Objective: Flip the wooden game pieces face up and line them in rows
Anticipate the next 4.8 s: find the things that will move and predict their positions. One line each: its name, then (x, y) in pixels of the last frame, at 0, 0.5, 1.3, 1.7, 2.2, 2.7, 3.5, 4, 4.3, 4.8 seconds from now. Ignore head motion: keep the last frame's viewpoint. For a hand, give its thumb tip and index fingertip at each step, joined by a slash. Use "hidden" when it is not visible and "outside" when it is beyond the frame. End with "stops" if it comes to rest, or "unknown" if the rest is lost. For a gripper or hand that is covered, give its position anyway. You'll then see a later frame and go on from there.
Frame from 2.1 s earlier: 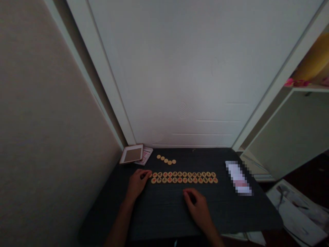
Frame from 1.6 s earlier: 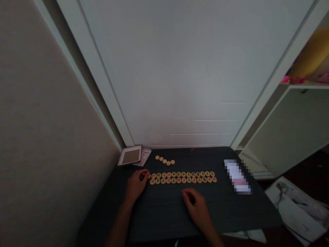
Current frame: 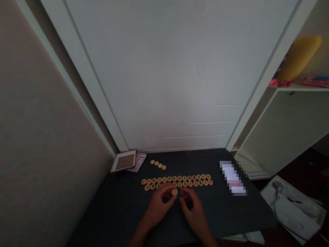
round wooden game piece: (174, 192) (174, 198) stops
left hand: (177, 194)/(178, 188) (176, 202)/(177, 194) (174, 199)/(176, 196) (175, 199)/(177, 196) (177, 202)/(178, 196) (178, 202)/(179, 197) (175, 198)/(177, 198) (177, 202)/(178, 196) (179, 205)/(181, 200) (176, 200)/(177, 197)
right hand: (181, 199)/(180, 191) (178, 202)/(175, 197) (176, 205)/(174, 198) (177, 202)/(174, 197) (178, 201)/(176, 197) (179, 200)/(177, 199) (177, 203)/(175, 197) (178, 201)/(176, 197) (178, 199)/(178, 201) (177, 203)/(176, 198)

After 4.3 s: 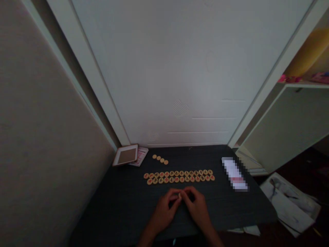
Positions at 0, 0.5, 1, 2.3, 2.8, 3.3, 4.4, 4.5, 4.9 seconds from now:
round wooden game piece: (180, 195) (178, 194) (178, 192) (178, 193) (177, 193) (178, 193) (134, 188) (135, 190) (140, 185)
left hand: (182, 199)/(184, 194) (179, 194)/(180, 191) (179, 195)/(180, 191) (179, 193)/(180, 193) (179, 195)/(181, 189) (180, 196)/(181, 191) (135, 191)/(135, 186) (135, 193)/(136, 188) (141, 188)/(139, 186)

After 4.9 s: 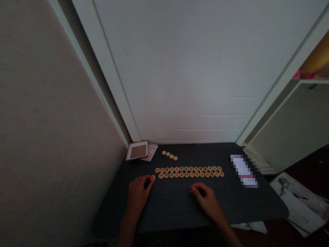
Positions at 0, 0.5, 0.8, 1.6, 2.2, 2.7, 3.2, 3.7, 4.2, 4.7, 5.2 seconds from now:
round wooden game piece: (176, 158) (176, 158) (176, 158) (190, 185) (188, 187) (188, 186) (188, 185) (189, 186) (189, 188) (187, 185) (186, 188)
left hand: (154, 181)/(152, 178) (155, 182)/(156, 179) (154, 181)/(154, 179) (173, 185)/(174, 182) (189, 188)/(190, 187) (188, 187)/(189, 185) (188, 188)/(189, 182) (189, 190)/(192, 183) (191, 191)/(193, 184) (188, 188)/(190, 181) (189, 188)/(190, 187)
right hand: (193, 188)/(191, 190) (178, 161)/(177, 158) (176, 159)/(176, 157) (190, 189)/(189, 185) (192, 188)/(188, 186) (190, 189)/(187, 184) (191, 188)/(188, 183) (190, 187)/(189, 186) (192, 186)/(191, 188) (191, 189)/(189, 184) (189, 194)/(186, 189)

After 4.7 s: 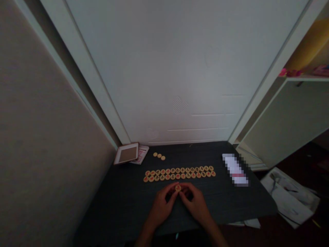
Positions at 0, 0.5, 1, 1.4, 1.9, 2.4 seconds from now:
right hand: (180, 192)/(179, 186) (179, 197)/(175, 192) (177, 198)/(175, 192) (179, 196)/(177, 189) (181, 191)/(179, 187) (182, 190)/(180, 189)

